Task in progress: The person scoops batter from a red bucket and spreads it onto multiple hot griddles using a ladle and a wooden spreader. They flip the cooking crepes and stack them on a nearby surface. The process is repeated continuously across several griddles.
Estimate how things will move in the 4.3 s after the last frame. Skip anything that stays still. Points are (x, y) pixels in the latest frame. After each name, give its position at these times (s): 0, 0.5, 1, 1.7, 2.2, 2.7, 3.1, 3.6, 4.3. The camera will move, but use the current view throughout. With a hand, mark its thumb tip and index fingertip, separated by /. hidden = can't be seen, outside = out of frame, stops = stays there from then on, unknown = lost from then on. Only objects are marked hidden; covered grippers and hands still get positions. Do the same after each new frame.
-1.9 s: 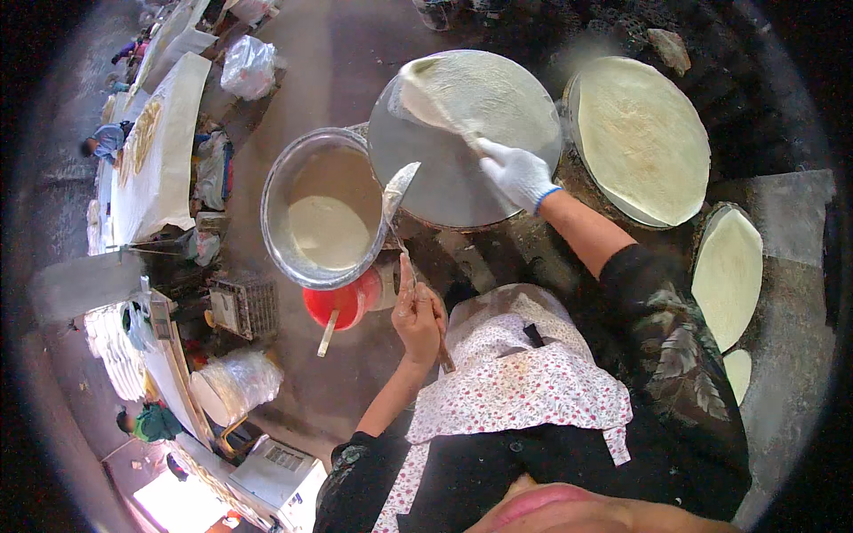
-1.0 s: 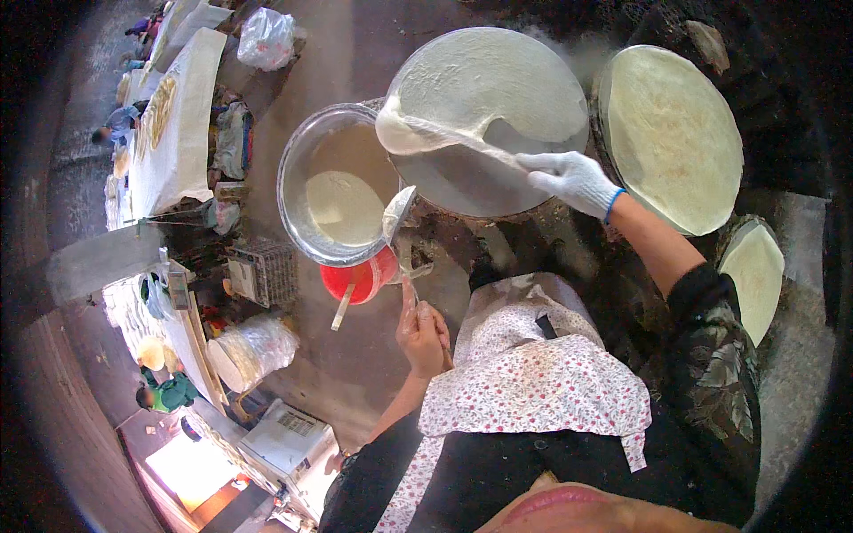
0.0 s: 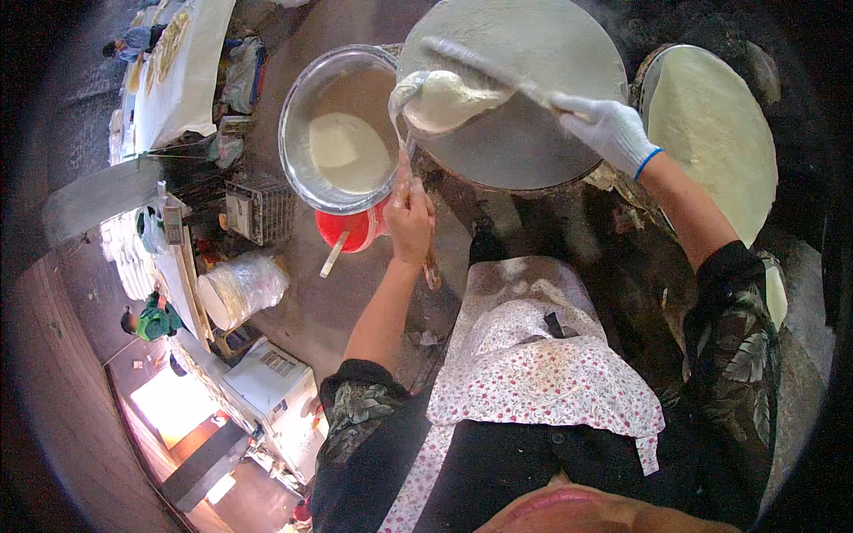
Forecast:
metal ladle with wooden handle: (403, 147) (274, 205) (200, 257) (236, 264) (275, 265) (341, 266) (412, 222) (394, 201) (442, 154)
long flat spreader: (504, 76) (516, 86) (421, 153) (372, 164) (506, 214) (540, 195) (577, 119) (551, 128) (572, 151)
left hand: (417, 181)/(404, 151) (309, 267)/(300, 224) (220, 296)/(198, 251) (255, 303)/(236, 264) (303, 318)/(281, 268) (361, 330)/(335, 270) (421, 304)/(403, 238) (394, 274)/(381, 217) (435, 179)/(443, 145)
right hand: (568, 115)/(561, 96) (550, 217)/(560, 164) (413, 210)/(427, 175) (380, 223)/(385, 189) (497, 248)/(513, 215) (533, 251)/(537, 215) (582, 186)/(588, 156) (555, 192)/(561, 168) (577, 202)/(585, 177)

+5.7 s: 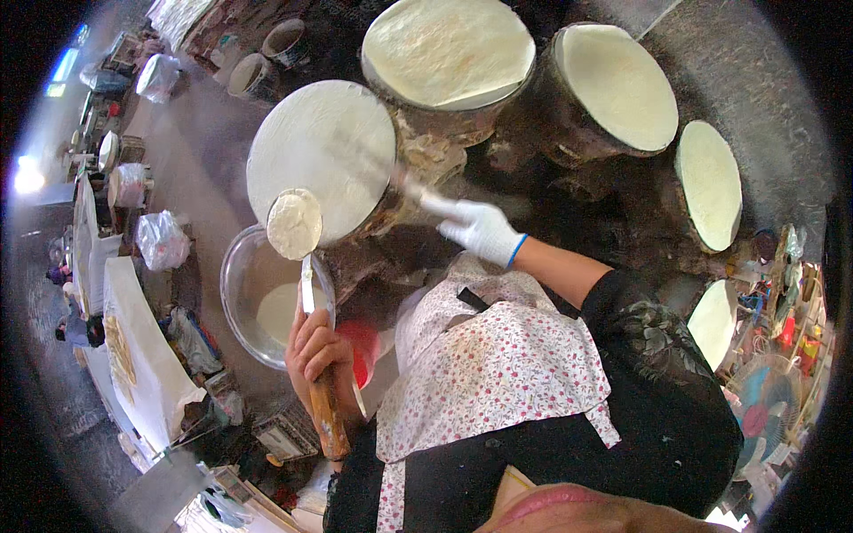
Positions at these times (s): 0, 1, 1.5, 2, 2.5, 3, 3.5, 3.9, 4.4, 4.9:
metal ladle with wooden handle: (307, 282) (337, 154) (358, 265) (590, 448) (596, 478) (587, 446) (442, 69) (488, 24) outside (377, 15)
long flat spreader: (389, 172) outside (712, 448) outside (559, 480) (593, 455) (551, 136) (546, 64) (507, 45) (481, 8)
large round crepe: (448, 49) (469, 4) (643, 381) outside (561, 516) (561, 519) hidden hidden hidden hidden
left hand: (295, 314)/(296, 302) (325, 197)/(339, 161) (331, 289)/(353, 268) (577, 451)/(568, 466) (588, 482)/(578, 496) (570, 449)/(560, 468) (431, 73)/(429, 79) (494, 33)/(489, 21) (430, 11)/outside (381, 39)/(376, 26)
right hand: (441, 229)/(425, 198) outside (682, 442)/(683, 436) outside (534, 502)/(538, 507) (552, 475)/(573, 479) (537, 225)/(549, 198) (547, 117)/(550, 107) (490, 90)/(502, 85) (478, 47)/(489, 44)

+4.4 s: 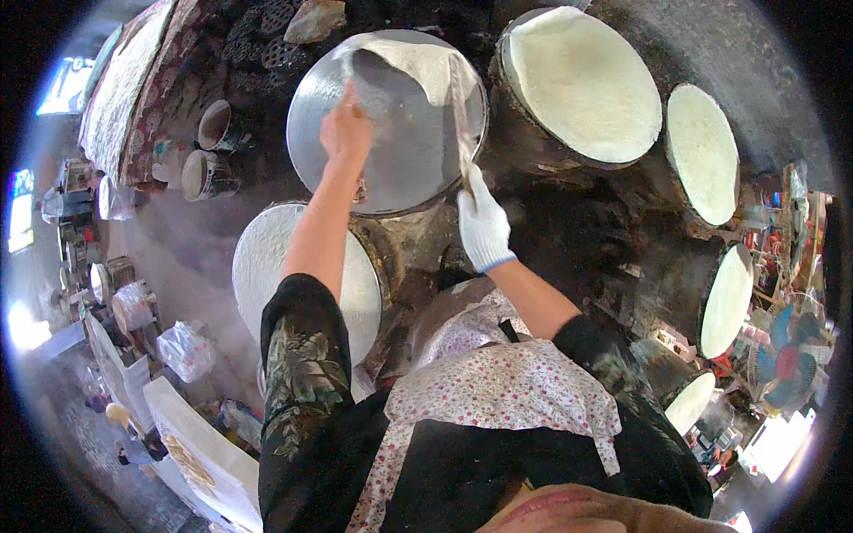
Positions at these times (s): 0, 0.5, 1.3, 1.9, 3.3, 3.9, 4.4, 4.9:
metal ladle with wooden handle: (350, 83) (296, 173) (287, 241) (307, 228) (364, 238) (308, 227) (347, 225) (262, 337)
long flat spreader: (461, 120) (414, 93) (433, 80) (392, 84) (378, 113) (339, 107) (383, 149) (379, 168)
left hand: (353, 107)/(346, 83) (316, 209)/(302, 184) (319, 276)/(310, 246) (350, 268)/(333, 235) (420, 251)/(385, 241) (345, 243)/(306, 237) (379, 246)/(345, 236) (332, 361)/(272, 341)
right hand: (461, 196)/(471, 175) (431, 159)/(442, 139) (438, 136)/(448, 121) (428, 118)/(426, 109) (438, 108)/(423, 105) (404, 110)/(390, 108) (448, 142)/(430, 136) (455, 241)/(432, 198)

